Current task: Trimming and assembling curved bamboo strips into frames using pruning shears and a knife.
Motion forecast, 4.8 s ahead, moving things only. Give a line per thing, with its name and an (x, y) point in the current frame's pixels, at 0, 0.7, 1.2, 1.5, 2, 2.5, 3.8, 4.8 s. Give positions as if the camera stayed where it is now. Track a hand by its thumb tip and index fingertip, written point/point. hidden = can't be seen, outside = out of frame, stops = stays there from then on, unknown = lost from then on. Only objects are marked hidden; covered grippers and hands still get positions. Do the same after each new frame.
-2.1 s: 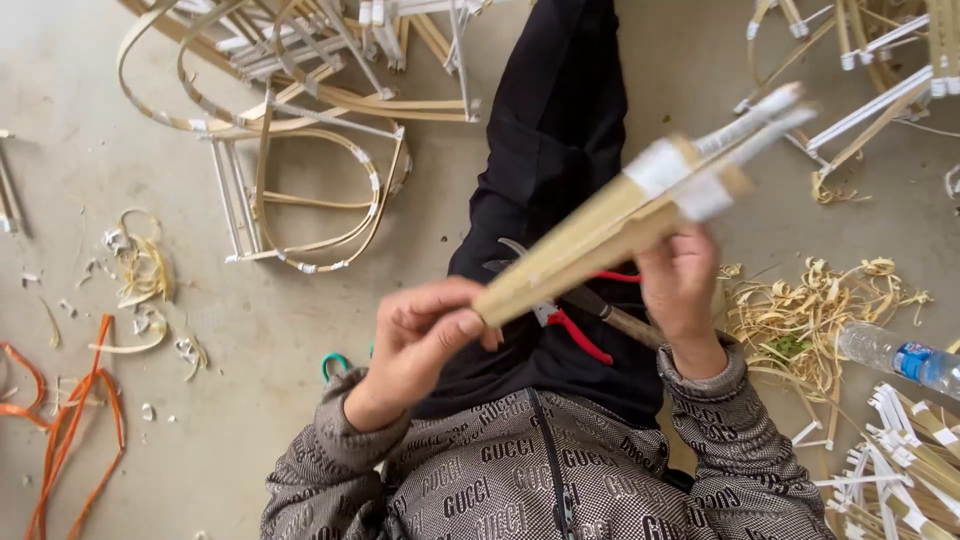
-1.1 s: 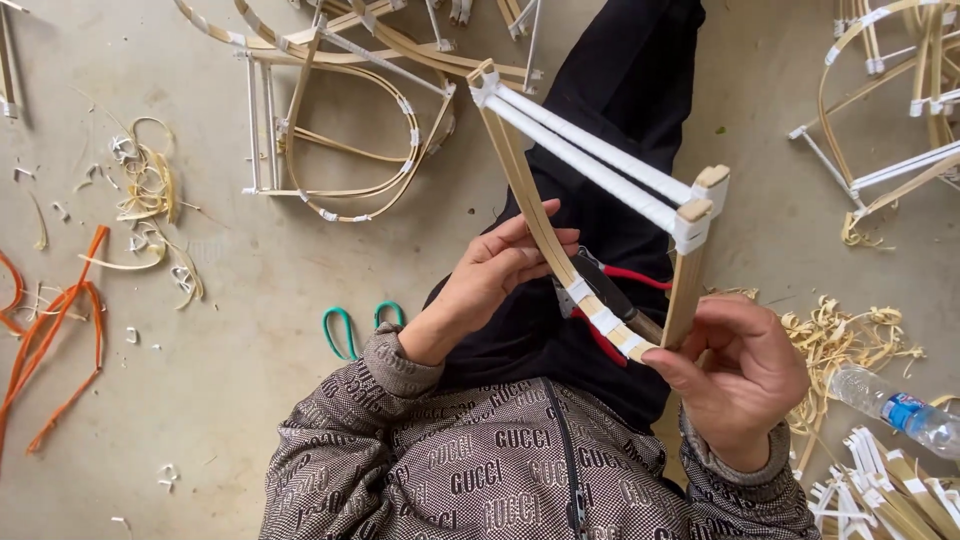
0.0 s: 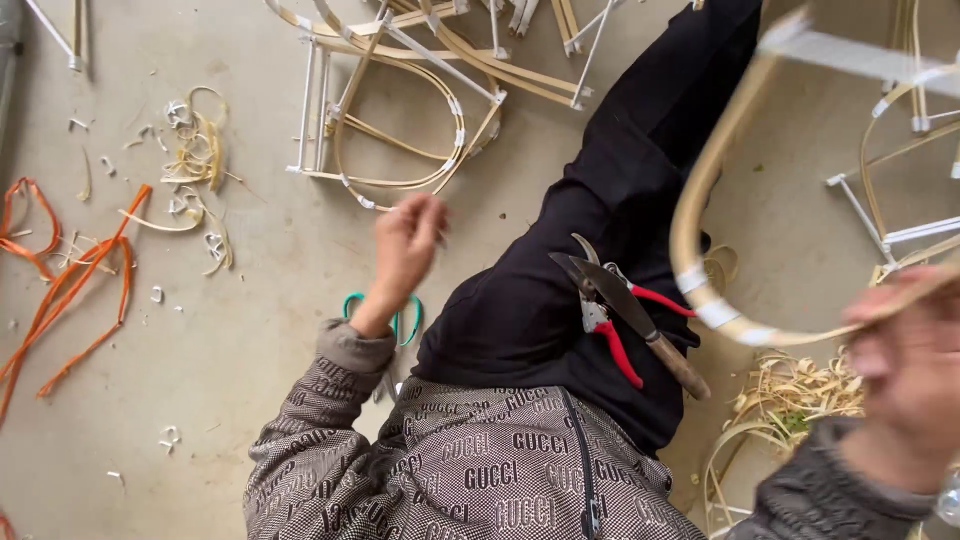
U-shaped bamboo frame with white crossbars: (413, 120) (391, 123) (438, 263) (465, 304) (513, 392) (530, 389) (521, 398) (527, 381)
red-handled pruning shears: (607, 307) (607, 307) (607, 307) (605, 293) (717, 314) (806, 351) (658, 343) (722, 348)
knife with wooden handle: (633, 320) (619, 293) (663, 211) (693, 211) stops
left hand: (436, 204)/(444, 209) (333, 77)/(337, 58) (489, 210)/(506, 208) (531, 244)/(546, 242) (585, 295)/(605, 280) (597, 297)/(618, 288) (609, 316)/(627, 315) (603, 307)/(626, 300)
right hand: (919, 298)/(900, 299) (626, 336)/(641, 296) (675, 246)/(688, 208) (597, 346)/(639, 269) (691, 312)/(741, 283) (744, 330)/(754, 310) (639, 353)/(642, 321) (700, 346)/(669, 324)

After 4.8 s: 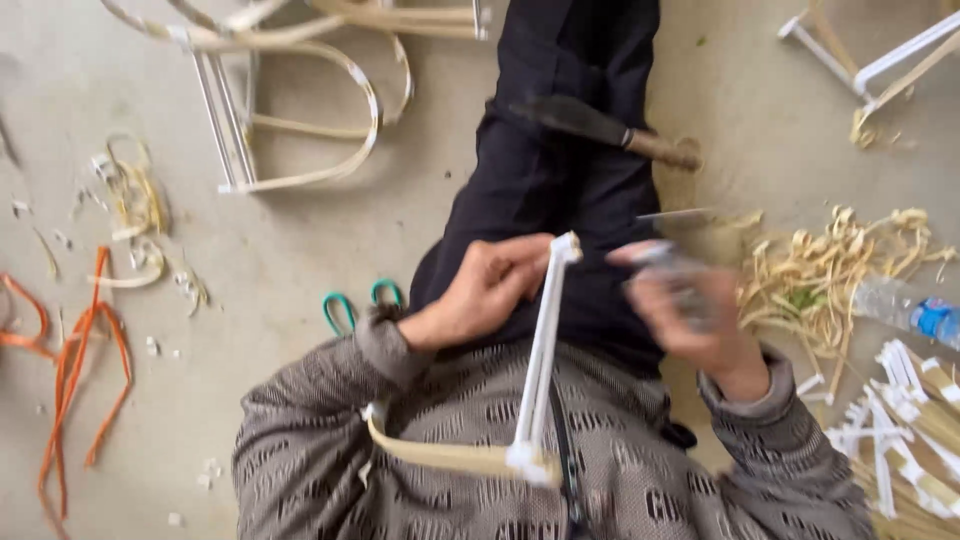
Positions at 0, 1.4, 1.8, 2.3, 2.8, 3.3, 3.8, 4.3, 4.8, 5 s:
U-shaped bamboo frame with white crossbars: (487, 368) (478, 367) (489, 400) (472, 373) (462, 380) (474, 391) (463, 367) (428, 291) (523, 280) (524, 303)
red-handled pruning shears: (675, 278) (623, 284) (623, 314) (624, 294) (585, 301) (580, 297) (567, 275) (598, 203) (595, 207) (580, 219)
left hand: (546, 271)/(568, 256) (540, 272)/(562, 252) (553, 283)/(573, 272) (543, 275)/(565, 259) (542, 290)/(571, 267) (541, 289)/(563, 269) (526, 273)/(552, 261) (374, 189)/(384, 148) (516, 281)/(555, 243) (570, 245)/(592, 192)
right hand: (651, 282)/(617, 269) (605, 298)/(613, 243) (602, 326)/(605, 284) (613, 308)/(624, 252) (595, 321)/(600, 251) (587, 298)/(587, 260) (576, 279)/(576, 254) (575, 237)/(570, 218) (566, 225)/(565, 202) (548, 242)/(545, 221)

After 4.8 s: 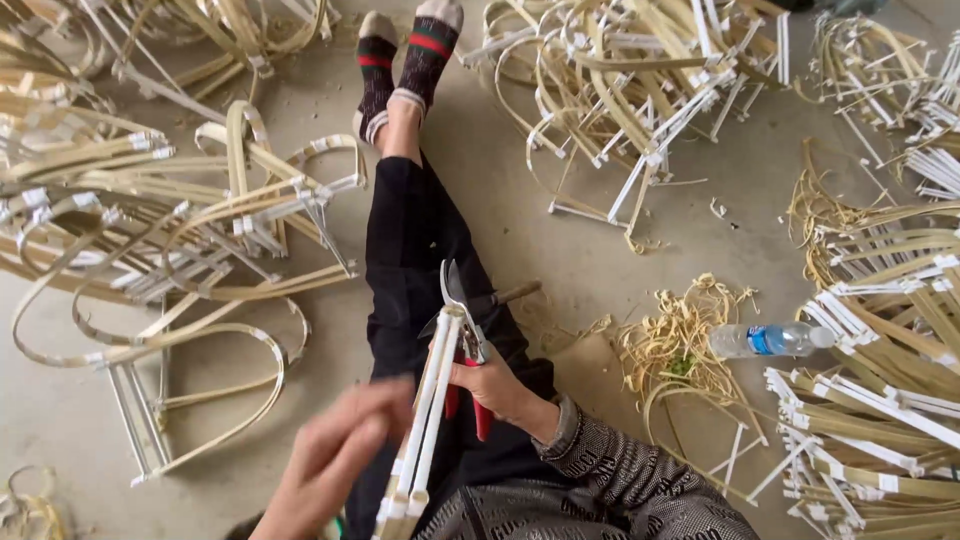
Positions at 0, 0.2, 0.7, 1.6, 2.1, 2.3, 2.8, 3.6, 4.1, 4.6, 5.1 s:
U-shaped bamboo frame with white crossbars: (423, 428) (421, 446) (420, 500) (392, 332) (489, 308) (500, 313) (428, 339) (452, 278) hidden hidden hidden
U-shaped bamboo frame with white crossbars: (199, 402) (199, 402) (199, 402) (199, 402) (199, 402) (199, 402) (199, 402) (199, 402) (195, 421) (239, 526) (312, 471)
U-shaped bamboo frame with white crossbars: (207, 402) (207, 402) (207, 402) (207, 402) (207, 402) (207, 402) (207, 402) (207, 402) (193, 417) (278, 504) (387, 452)
red-handled pruning shears: (470, 342) (461, 356) (534, 336) (484, 411) (496, 415) stops
left hand: (389, 429)/(410, 386) (431, 382)/(430, 338) (431, 375)/(444, 345) (275, 334)/(274, 297) (446, 447)/(443, 377) (438, 449)/(443, 399) (385, 374)/(368, 328) (371, 379)/(356, 353) (218, 465)/(197, 484) (303, 458)/(300, 429) (371, 408)/(367, 396)
right hand: (438, 367)/(432, 350) (427, 386)/(421, 372) (495, 367)/(492, 324) (483, 432)/(463, 349) (492, 334)/(480, 312) (502, 327)/(489, 307) (519, 415)/(518, 360) (517, 302)/(510, 278) (527, 273)/(525, 268) (417, 408)/(400, 380) (403, 380)/(398, 363)

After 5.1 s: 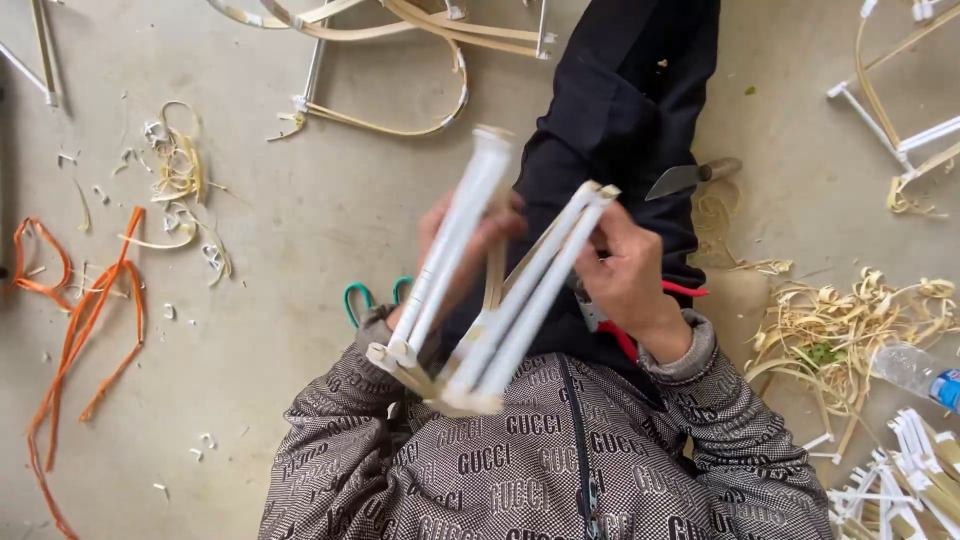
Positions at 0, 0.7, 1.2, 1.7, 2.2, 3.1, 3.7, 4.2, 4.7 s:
U-shaped bamboo frame with white crossbars: (450, 278) (293, 283) (508, 410) (516, 392) (521, 397) (600, 271) (531, 378) (490, 304) (555, 271)
U-shaped bamboo frame with white crossbars: (525, 300) (486, 181) (434, 168) stops
red-handled pruning shears: (607, 307) (605, 297) (746, 293) (723, 299) (634, 321) (697, 219) (708, 275) (671, 270) (624, 294)
left hand: (510, 232)/(510, 215) (254, 156)/(306, 103) (560, 287)/(587, 274) (573, 290)/(596, 282) (579, 309)/(608, 285) (531, 361)/(567, 281) (592, 263)/(619, 243) (511, 212)/(545, 194) (533, 191)/(548, 159)
right hand: (572, 231)/(576, 207) (610, 345)/(629, 271) (711, 288)/(753, 241) (678, 309)/(700, 256) (633, 337)/(641, 269) (625, 243)/(627, 225) (647, 291)/(672, 249) (631, 293)/(662, 236) (634, 258)/(641, 214)

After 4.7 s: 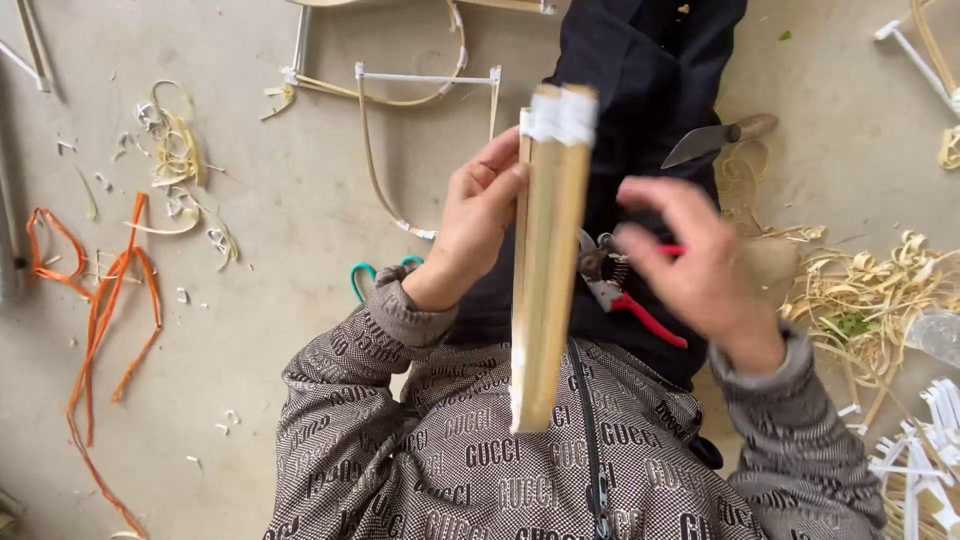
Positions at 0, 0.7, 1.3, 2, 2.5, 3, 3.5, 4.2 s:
U-shaped bamboo frame with white crossbars: (547, 247) (507, 180) (645, 271) (612, 266) (610, 272) (587, 289) (751, 342) (638, 230)
knife with wooden handle: (717, 138) (858, 152) (677, 259) (674, 256) (680, 267) (686, 292) (750, 278) (707, 345)
left hand: (523, 164)/(538, 130) (511, 241)/(537, 218) (538, 238)/(560, 228) (558, 187)/(565, 191) (565, 194)/(572, 199) (400, 49)/outside (564, 282)/(600, 250) (553, 252)/(576, 243)
right hand: (632, 231)/(638, 183) (810, 165)/(844, 125) (676, 264)/(667, 207) (638, 241)/(621, 202) (647, 244)/(630, 220) (626, 282)/(598, 259) (711, 217)/(686, 188) (681, 278)/(652, 248)

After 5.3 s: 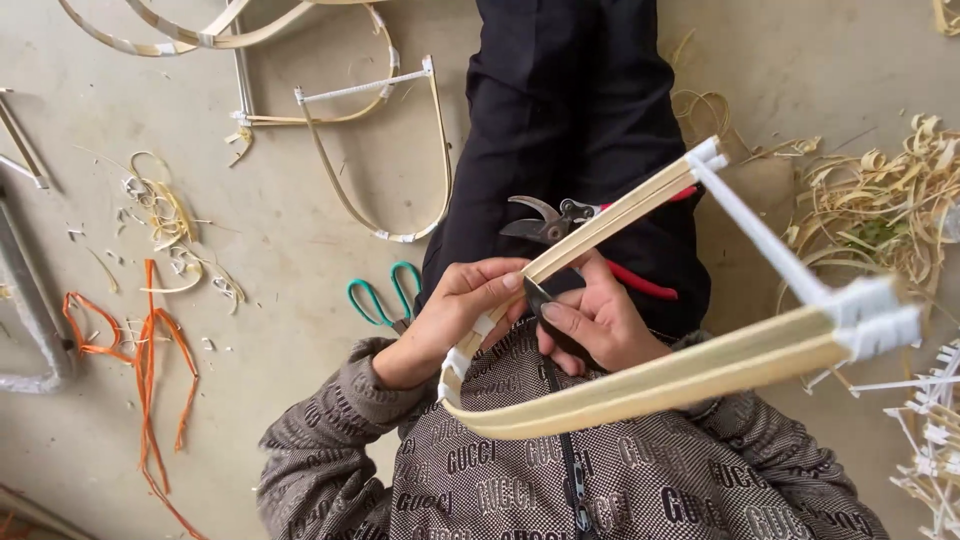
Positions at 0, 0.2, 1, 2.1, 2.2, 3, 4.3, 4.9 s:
U-shaped bamboo frame with white crossbars: (645, 307) (611, 329) (651, 379) (612, 379) (612, 379) (570, 401) (548, 421) (544, 400)
knife with wooden handle: (558, 312) (566, 315) (555, 322) (635, 288) (629, 291) (603, 316) (603, 317) (598, 299)
left hand: (515, 276)/(543, 270) (488, 301)/(515, 293) (506, 305)/(534, 294) (480, 326)/(509, 326) (484, 320)/(514, 318) (464, 335)/(490, 342) (450, 349)/(481, 342) (445, 331)/(473, 327)
right hand: (553, 306)/(556, 237) (561, 305)/(547, 270) (558, 320)/(550, 267) (630, 266)/(625, 232) (632, 267)/(628, 230) (592, 290)/(581, 252) (592, 303)/(582, 298) (591, 277)/(578, 268)

